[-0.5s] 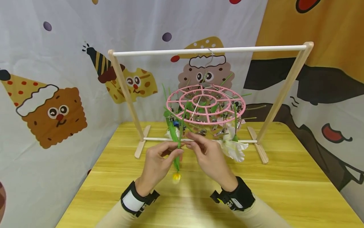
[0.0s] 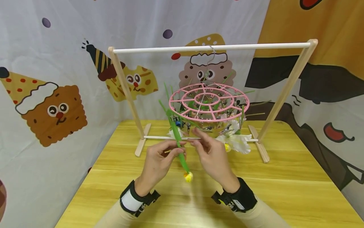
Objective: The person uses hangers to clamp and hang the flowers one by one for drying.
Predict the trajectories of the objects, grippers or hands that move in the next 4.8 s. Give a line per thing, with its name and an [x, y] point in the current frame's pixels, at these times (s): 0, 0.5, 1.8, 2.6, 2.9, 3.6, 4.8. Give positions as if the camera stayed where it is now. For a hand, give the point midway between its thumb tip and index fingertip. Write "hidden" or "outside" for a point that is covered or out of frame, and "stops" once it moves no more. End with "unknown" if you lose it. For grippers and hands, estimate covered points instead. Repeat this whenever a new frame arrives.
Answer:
yellow tulip with green stem: [181, 155] [184, 153] [202, 153] [209, 151] [209, 151] [207, 149] [211, 149]
left hand: [185, 149] [189, 149] [205, 148] [210, 147] stops
right hand: [195, 136] [202, 136] [222, 128] [220, 128] [218, 130] [216, 132] [216, 132]

